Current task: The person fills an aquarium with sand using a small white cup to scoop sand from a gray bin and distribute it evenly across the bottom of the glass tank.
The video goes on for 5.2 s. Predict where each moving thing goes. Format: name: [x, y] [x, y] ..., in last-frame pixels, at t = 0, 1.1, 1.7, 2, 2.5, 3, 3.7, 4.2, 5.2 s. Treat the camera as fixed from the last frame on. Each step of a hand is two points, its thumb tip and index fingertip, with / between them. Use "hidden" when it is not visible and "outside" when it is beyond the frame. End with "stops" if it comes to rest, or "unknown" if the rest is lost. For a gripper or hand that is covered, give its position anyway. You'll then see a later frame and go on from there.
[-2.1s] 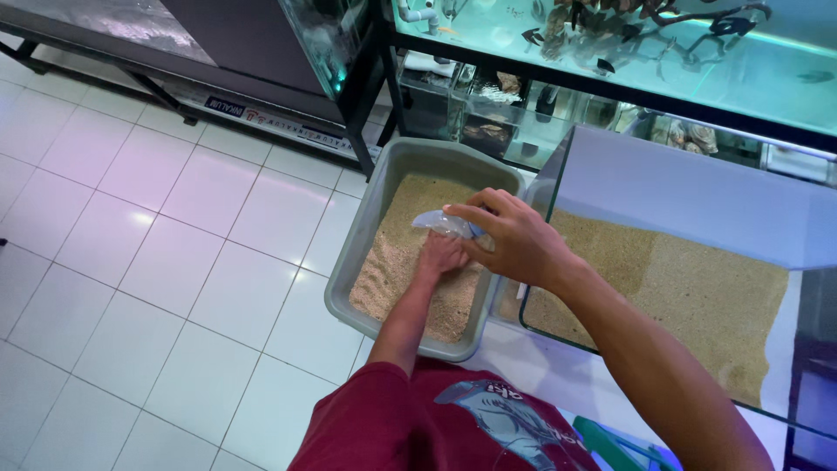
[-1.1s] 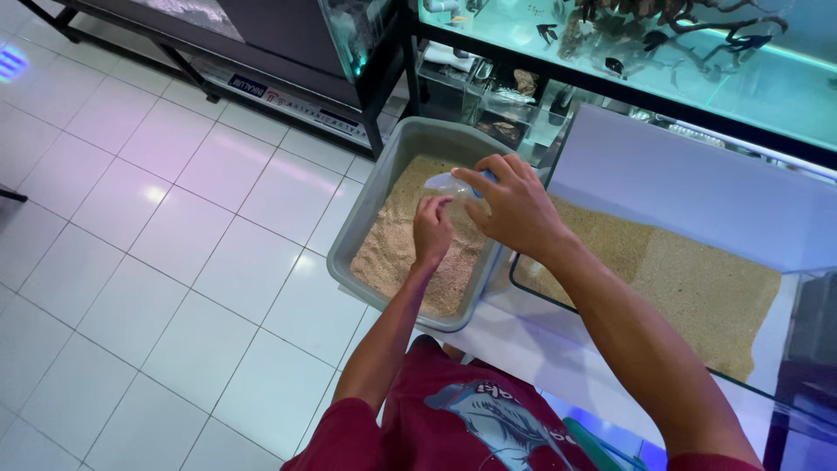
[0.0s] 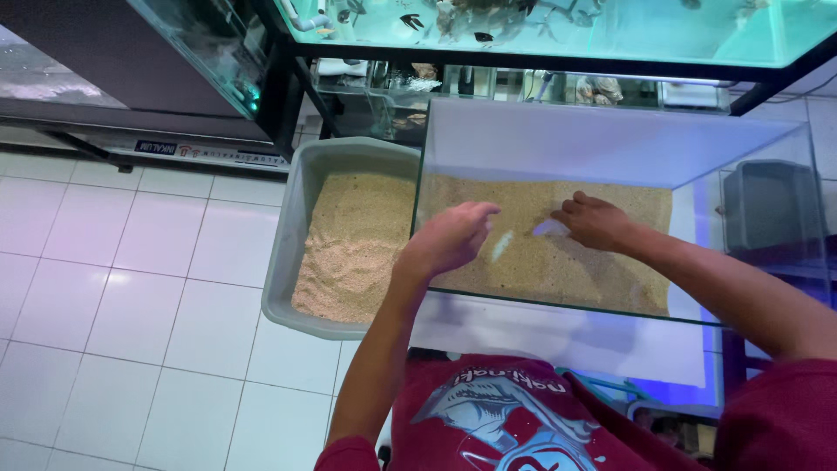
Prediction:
clear plastic scoop with blue handle: [551, 229] [525, 277] [506, 200] [428, 188] [331, 161] [307, 160] [375, 177] [525, 195] [501, 275]
left hand: [489, 233]/[502, 218] [487, 222]/[499, 208] [457, 178]/[480, 172] [371, 166]/[405, 149] [295, 165]/[312, 165] [281, 162]/[303, 167] [350, 144]/[383, 137] [501, 207]/[514, 185] [491, 222]/[500, 205]
right hand: [571, 241]/[557, 221] [532, 276]/[528, 280] [536, 192]/[511, 188] [457, 170]/[432, 161] [334, 160]/[342, 149] [310, 168]/[308, 164] [386, 167]/[384, 157] [537, 212]/[535, 189] [513, 294]/[508, 276]

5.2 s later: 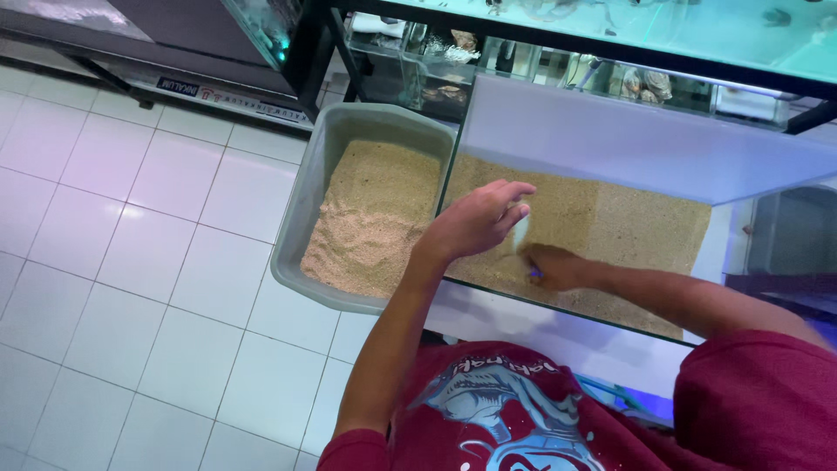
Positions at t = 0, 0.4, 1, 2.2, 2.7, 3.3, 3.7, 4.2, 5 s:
clear plastic scoop with blue handle: [519, 267] [512, 274] [539, 217] [361, 140] [353, 129] [394, 147] [536, 156] [548, 196] [483, 265]
left hand: [526, 217]/[538, 199] [525, 213]/[532, 194] [519, 187]/[534, 176] [304, 158]/[324, 146] [320, 151]/[335, 140] [361, 131]/[392, 117] [516, 152]/[528, 133] [529, 191]/[540, 178] [524, 179]/[535, 171]
right hand: [528, 288]/[526, 269] [519, 280]/[519, 281] [564, 205]/[540, 205] [373, 146]/[378, 138] [366, 147]/[349, 134] [400, 168]/[394, 127] [553, 181]/[547, 143] [565, 215]/[549, 184] [489, 272]/[480, 269]

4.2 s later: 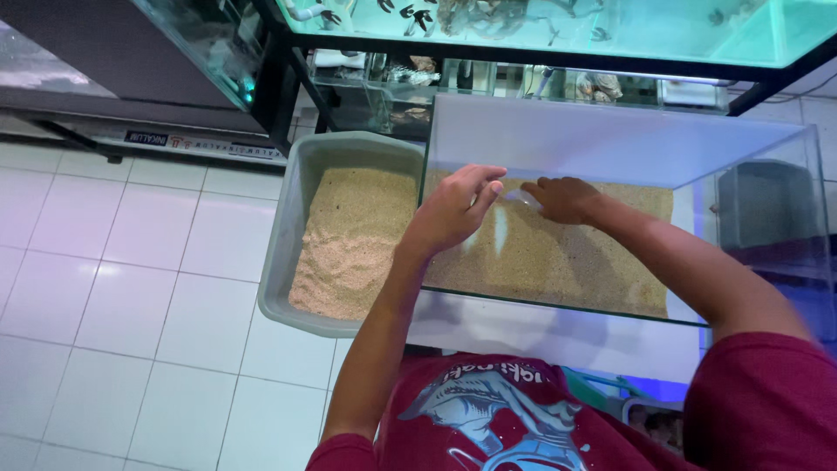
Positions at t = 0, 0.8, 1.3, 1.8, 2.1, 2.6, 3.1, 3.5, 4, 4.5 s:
clear plastic scoop with blue handle: [521, 199] [469, 273] [494, 239] [487, 187] [420, 176] [331, 170] [299, 167] [292, 157] [313, 171] [434, 196]
left hand: [499, 195]/[508, 182] [492, 185]/[503, 176] [490, 178]/[502, 172] [430, 149]/[477, 148] [376, 151]/[418, 139] [276, 166]/[309, 153] [250, 187]/[286, 185] [254, 186]/[281, 182] [287, 165]/[302, 155] [413, 159]/[439, 149]
right hand: [539, 214]/[521, 188] [475, 279]/[467, 278] [515, 235]/[493, 236] [520, 182]/[488, 174] [450, 167]/[420, 164] [338, 155]/[336, 159] [307, 170]/[315, 159] [307, 171]/[275, 151] [318, 186]/[311, 160] [444, 194]/[435, 176]

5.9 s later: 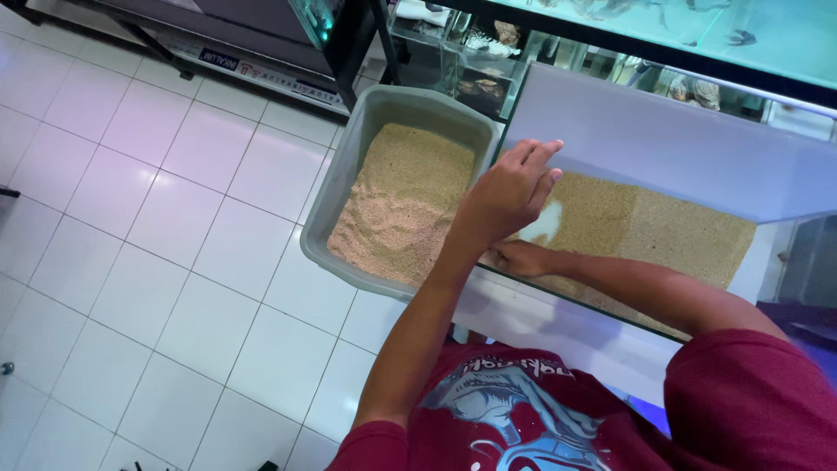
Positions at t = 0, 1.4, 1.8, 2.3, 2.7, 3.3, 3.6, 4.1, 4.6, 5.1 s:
clear plastic scoop with blue handle: [490, 256] [455, 141] [428, 114] [433, 104] [422, 95] [439, 139] [519, 149] [572, 173] [511, 233] [491, 255]
left hand: [557, 180]/[564, 153] [411, 115]/[452, 108] [358, 121]/[390, 121] [374, 134]/[393, 128] [383, 142]/[396, 131] [410, 118]/[432, 103] [495, 122]/[522, 116] [542, 154]/[545, 135] [543, 170]/[543, 151] [540, 168]/[541, 150]
right hand: [486, 268]/[489, 266] [481, 137]/[458, 128] [434, 115]/[440, 100] [438, 122]/[440, 81] [435, 123]/[418, 87] [451, 125]/[445, 119] [537, 155]/[523, 140] [583, 200]/[583, 165] [499, 251]/[497, 233] [498, 258]/[480, 246]

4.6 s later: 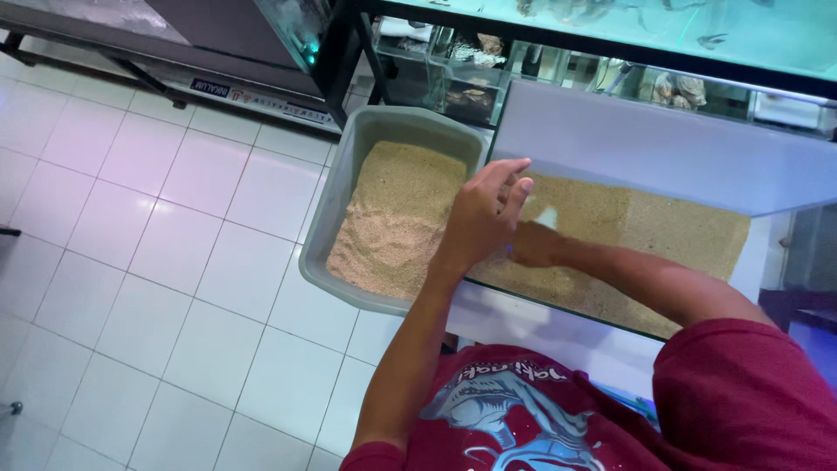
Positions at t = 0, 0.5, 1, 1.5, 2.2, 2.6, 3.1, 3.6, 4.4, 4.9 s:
clear plastic scoop with blue handle: [507, 245] [489, 268] [539, 254] [551, 210] [387, 165] [378, 151] [372, 137] [392, 162] [572, 178] [548, 195]
left hand: [530, 189]/[530, 169] [528, 187]/[528, 168] [530, 190]/[533, 173] [485, 166]/[527, 159] [343, 159]/[367, 148] [335, 169]/[352, 157] [348, 165]/[354, 145] [356, 153]/[374, 134] [529, 160]/[546, 149] [535, 168]/[542, 149]
right hand: [497, 264]/[493, 245] [496, 271]/[477, 259] [564, 251]/[539, 248] [589, 203]/[556, 188] [393, 165]/[391, 159] [389, 169]/[387, 135] [395, 161]/[365, 143] [404, 168]/[396, 143] [581, 199]/[580, 167] [535, 212]/[566, 202]

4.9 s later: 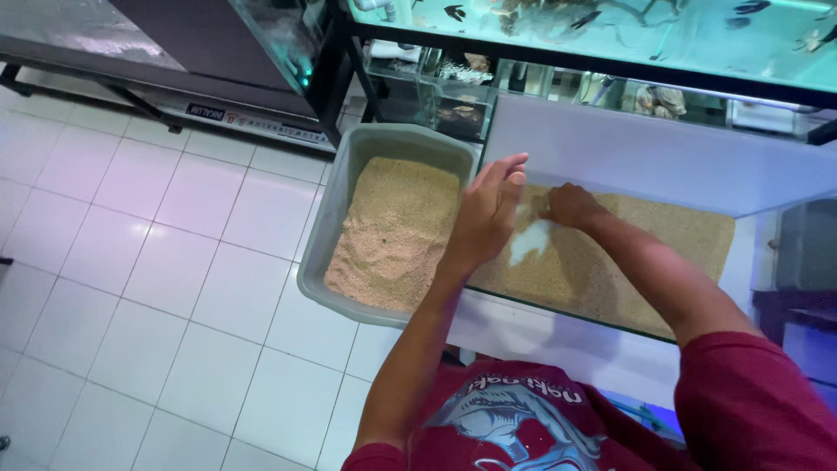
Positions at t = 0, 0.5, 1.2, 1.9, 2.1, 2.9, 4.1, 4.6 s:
clear plastic scoop with blue handle: [538, 207] hidden hidden [516, 216] [519, 212] [479, 181] [388, 189] [426, 182]
left hand: [522, 180]/[528, 162] [515, 174]/[520, 160] [509, 175]/[518, 159] [511, 175]/[521, 161] [511, 175]/[523, 162] [429, 172]/[457, 155] [356, 203]/[353, 187] [387, 179]/[410, 151]
right hand: [526, 224]/[555, 213] [476, 192]/[489, 186] [479, 202]/[478, 187] [501, 209]/[486, 197] [516, 211]/[503, 207] [508, 172]/[490, 179] [412, 210]/[388, 187] [433, 210]/[434, 172]

